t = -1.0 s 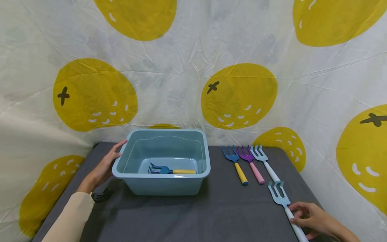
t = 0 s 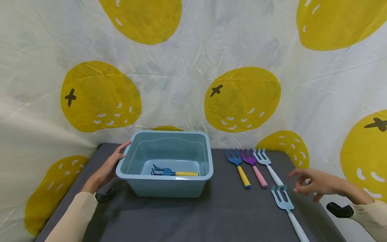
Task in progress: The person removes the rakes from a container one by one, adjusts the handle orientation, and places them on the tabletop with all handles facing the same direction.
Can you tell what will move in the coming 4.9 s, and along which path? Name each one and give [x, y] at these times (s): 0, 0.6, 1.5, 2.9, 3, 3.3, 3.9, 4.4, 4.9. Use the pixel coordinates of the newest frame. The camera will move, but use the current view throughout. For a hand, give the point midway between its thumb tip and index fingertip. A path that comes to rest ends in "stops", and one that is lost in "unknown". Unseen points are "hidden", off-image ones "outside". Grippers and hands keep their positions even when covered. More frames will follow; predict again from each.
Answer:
blue three-prong rake with yellow handle: [175, 173] [175, 173] [175, 173] [175, 173] [175, 173] [175, 174] [172, 158] [189, 139] [216, 135]
right hand: [297, 185] [262, 137] [197, 132] [178, 174] [180, 175] [181, 176] [177, 161] [195, 143] [222, 140]

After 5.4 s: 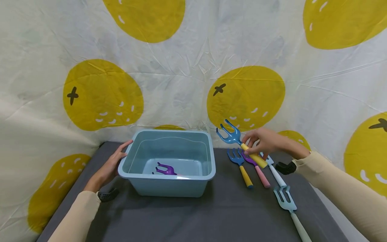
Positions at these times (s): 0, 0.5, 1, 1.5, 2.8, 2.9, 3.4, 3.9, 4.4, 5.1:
blue three-prong rake with yellow handle: [242, 145] [262, 167] [274, 189] [280, 207] [284, 217] [277, 214] stops
right hand: [248, 151] [268, 172] [278, 193] [284, 212] [282, 217] [282, 210] [265, 177] [234, 148] [208, 139] [179, 148]

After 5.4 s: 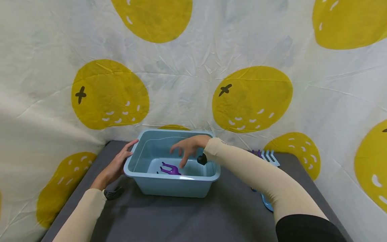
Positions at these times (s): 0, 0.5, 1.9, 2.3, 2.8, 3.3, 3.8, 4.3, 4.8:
purple three-prong rake with pink handle: [181, 175] [181, 175] [179, 173] [177, 161] [188, 144] [206, 139] [232, 142] [249, 163] [256, 187]
right hand: [178, 161] [181, 173] [185, 177] [183, 163] [195, 148] [213, 144] [239, 148] [255, 170] [262, 195]

